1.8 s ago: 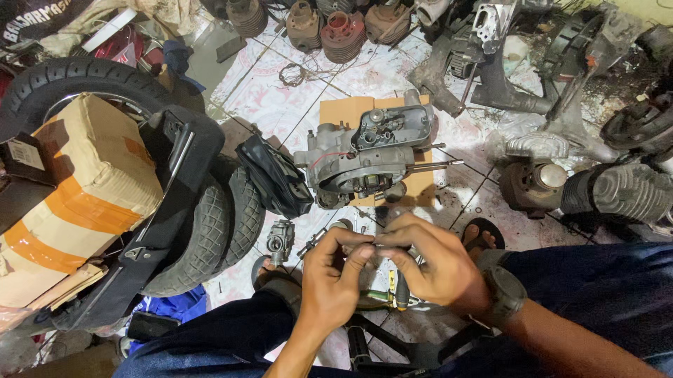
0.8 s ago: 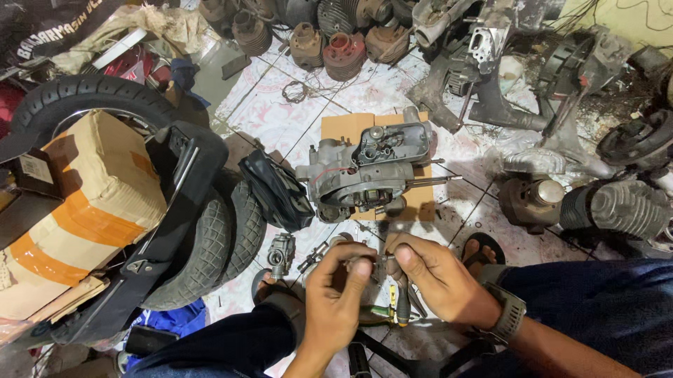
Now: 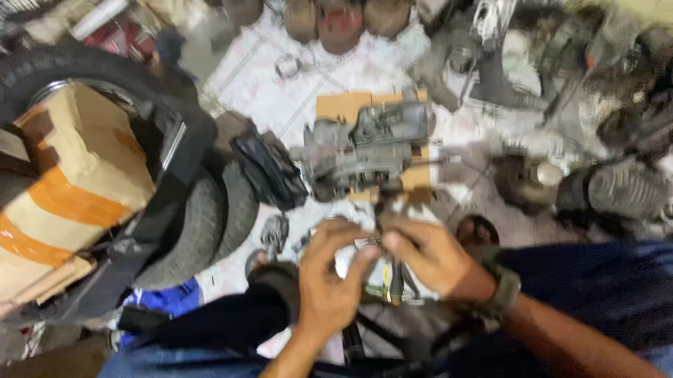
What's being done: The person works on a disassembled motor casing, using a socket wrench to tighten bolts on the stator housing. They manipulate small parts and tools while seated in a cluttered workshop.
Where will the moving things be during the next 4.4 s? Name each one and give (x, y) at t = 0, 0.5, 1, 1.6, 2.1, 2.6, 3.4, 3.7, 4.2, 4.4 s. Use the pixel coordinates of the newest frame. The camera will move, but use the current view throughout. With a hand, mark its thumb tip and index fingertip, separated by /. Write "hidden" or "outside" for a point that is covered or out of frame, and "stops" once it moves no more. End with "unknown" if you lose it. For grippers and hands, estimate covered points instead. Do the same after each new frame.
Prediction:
small threaded metal stud with nuts: (374, 240) (374, 243) (371, 242) (376, 245) (375, 245) (376, 243) (378, 256) (381, 253) (377, 248) (382, 247)
left hand: (374, 249)/(372, 237) (368, 246)/(368, 237) (362, 234)/(367, 271) (367, 243)/(377, 252) (371, 243)/(373, 258) (371, 246)/(375, 259) (373, 258)/(379, 253) (371, 253)/(374, 252) (373, 249)/(376, 247) (376, 251)/(378, 250)
right hand: (389, 238)/(378, 241) (382, 248)/(367, 233) (384, 247)/(376, 234) (385, 251)/(382, 248) (382, 250)/(389, 255) (387, 246)/(391, 252) (384, 270)/(384, 247) (385, 262)/(388, 249) (386, 251)/(385, 251) (391, 242)/(392, 259)

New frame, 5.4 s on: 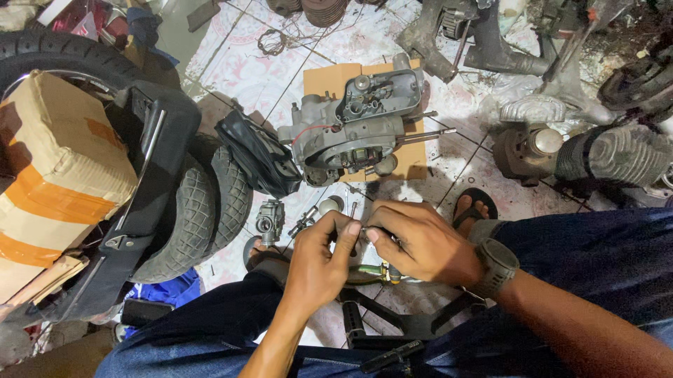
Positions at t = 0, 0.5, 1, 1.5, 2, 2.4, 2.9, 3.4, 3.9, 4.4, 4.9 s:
small threaded metal stud with nuts: (364, 228) (364, 227) (366, 226) (362, 226) (359, 230) (358, 236) (293, 197) (290, 191) (314, 206) (367, 225) (364, 223)
left hand: (355, 223)/(350, 241) (357, 227)/(354, 238) (359, 226)/(360, 228) (354, 221)/(357, 247) (357, 234)/(355, 236) (358, 240)/(355, 237) (292, 207)/(287, 198) (285, 200)/(290, 178) (323, 213)/(325, 190) (357, 226)/(360, 226) (363, 229)/(360, 231)
right hand: (371, 234)/(382, 237) (368, 236)/(381, 240) (368, 230)/(388, 238) (370, 231)/(389, 237) (366, 232)/(377, 237) (363, 239)/(373, 241) (404, 171)/(396, 187) (434, 141)/(417, 152) (479, 121)/(467, 132) (378, 230)/(373, 221) (373, 229)/(373, 216)

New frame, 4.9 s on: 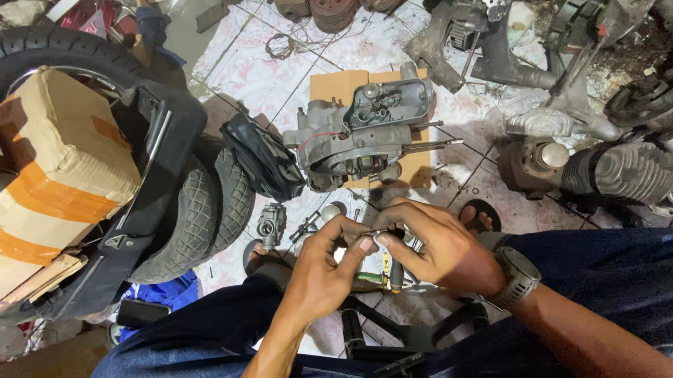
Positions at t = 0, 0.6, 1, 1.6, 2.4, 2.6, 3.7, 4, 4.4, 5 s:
small threaded metal stud with nuts: (372, 233) (370, 235) (373, 239) (376, 238) (381, 233) (380, 233) (374, 238) (374, 232) (348, 221) (352, 215)
left hand: (370, 239)/(367, 241) (365, 234)/(371, 236) (367, 234)/(372, 241) (367, 232)/(372, 252) (367, 234)/(373, 243) (364, 230)/(374, 245) (367, 234)/(373, 252) (365, 234)/(366, 235) (347, 224)/(344, 221) (350, 222)/(353, 211)
right hand: (382, 241)/(381, 227) (382, 244)/(377, 232) (380, 247)/(375, 231) (383, 245)/(378, 231) (384, 241)/(379, 225) (383, 239)/(377, 223) (377, 243)/(378, 231) (379, 241)/(379, 227) (380, 285)/(382, 272) (375, 297)/(375, 281)

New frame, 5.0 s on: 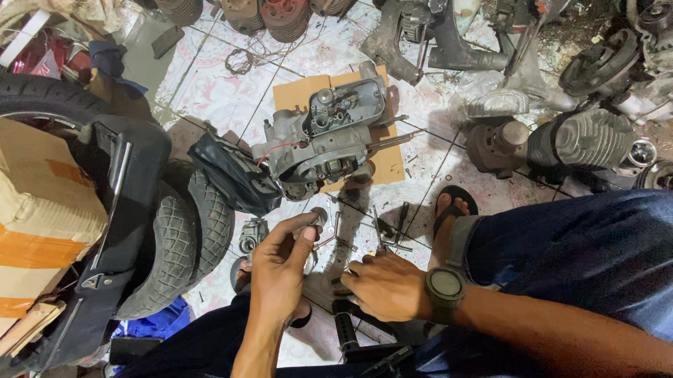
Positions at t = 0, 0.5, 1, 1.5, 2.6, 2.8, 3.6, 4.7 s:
small threaded metal stud with nuts: (314, 224) (313, 227) (323, 234) (334, 238) (330, 239) (332, 240) (332, 244) (336, 244)
left hand: (312, 231)/(315, 220) (312, 233)/(312, 223) (320, 238)/(324, 230) (328, 240)/(325, 244) (320, 234)/(326, 256) (327, 242)/(328, 244) (327, 241)/(331, 251) (328, 248)/(325, 247)
right hand: (353, 300)/(353, 283) (357, 297)/(349, 284) (352, 269)/(352, 257) (333, 249)/(336, 241) (337, 244)/(340, 241) (337, 245)/(344, 244) (336, 248)/(344, 248) (340, 250)/(339, 240)

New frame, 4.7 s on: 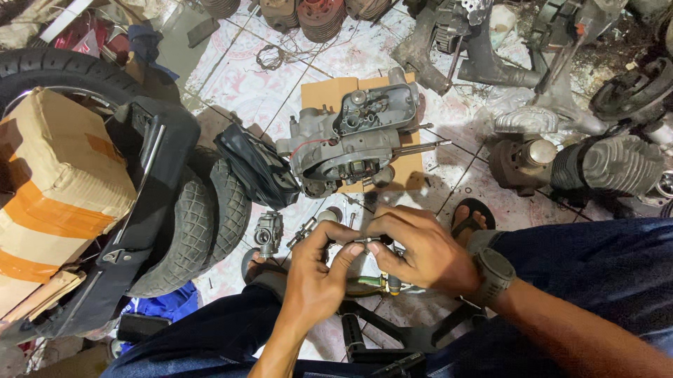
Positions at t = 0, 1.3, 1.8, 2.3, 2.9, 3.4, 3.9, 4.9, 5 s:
small threaded metal stud with nuts: (366, 240) (383, 203) (398, 187) (399, 172) (411, 186) (376, 229) (374, 228) (363, 235) (362, 238)
Y-shaped socket wrench: hidden hidden (353, 231) (361, 228) (340, 226) (309, 247) (310, 248) stops
left hand: (358, 243)/(354, 242) (364, 244)/(358, 240) (347, 260)/(363, 232) (361, 252)/(374, 224) (340, 229)/(345, 225) (309, 246)/(315, 236) (309, 248)/(315, 233) (316, 246)/(315, 229) (318, 245)/(313, 228)
right hand: (372, 246)/(369, 237) (391, 204)/(388, 204) (400, 199)/(401, 187) (410, 189)/(404, 176) (417, 198)/(412, 180) (378, 238)/(374, 225) (370, 238)/(365, 230) (365, 243)/(359, 233) (361, 244)/(358, 235)

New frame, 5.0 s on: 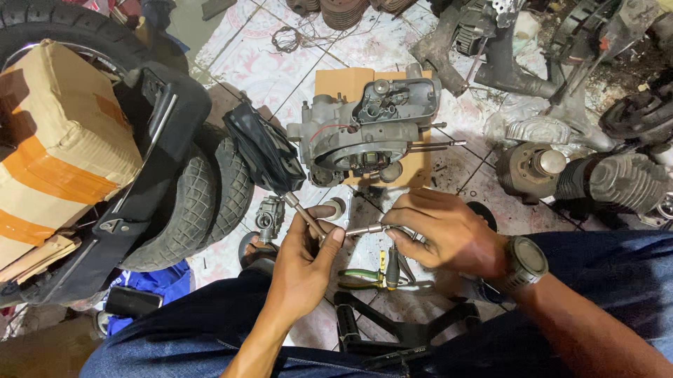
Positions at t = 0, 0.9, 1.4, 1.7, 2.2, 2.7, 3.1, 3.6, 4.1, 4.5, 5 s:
small threaded metal stud with nuts: (387, 227) (370, 221) (310, 194) (302, 193) (316, 199) (346, 213) (365, 227) (377, 232) (379, 233) (368, 216) (351, 215)
Y-shaped socket wrench: (330, 237) (309, 232) (252, 220) (242, 219) (258, 222) (281, 233) (301, 240) (313, 242) (315, 243) (306, 236) (294, 233)
small steel spanner: hidden hidden hidden hidden (370, 203) (373, 203) (370, 221) (380, 228) (380, 232) (373, 217) (362, 226)
left hand: (340, 231)/(334, 213) (318, 227)/(313, 206) (255, 213)/(250, 196) (248, 212)/(243, 196) (264, 216)/(258, 197) (288, 226)/(284, 204) (310, 235)/(306, 211) (322, 237)/(318, 213) (325, 237)/(322, 215) (317, 231)/(305, 223) (305, 228)/(291, 217)
right hand: (390, 232)/(386, 223) (397, 220)/(380, 215) (367, 207)/(354, 207) (358, 209)/(351, 208) (378, 223)/(366, 218) (364, 200)/(366, 185) (377, 226)/(356, 202) (384, 225)/(358, 203) (384, 227)/(358, 206) (371, 230)/(373, 203) (383, 264)/(364, 242)

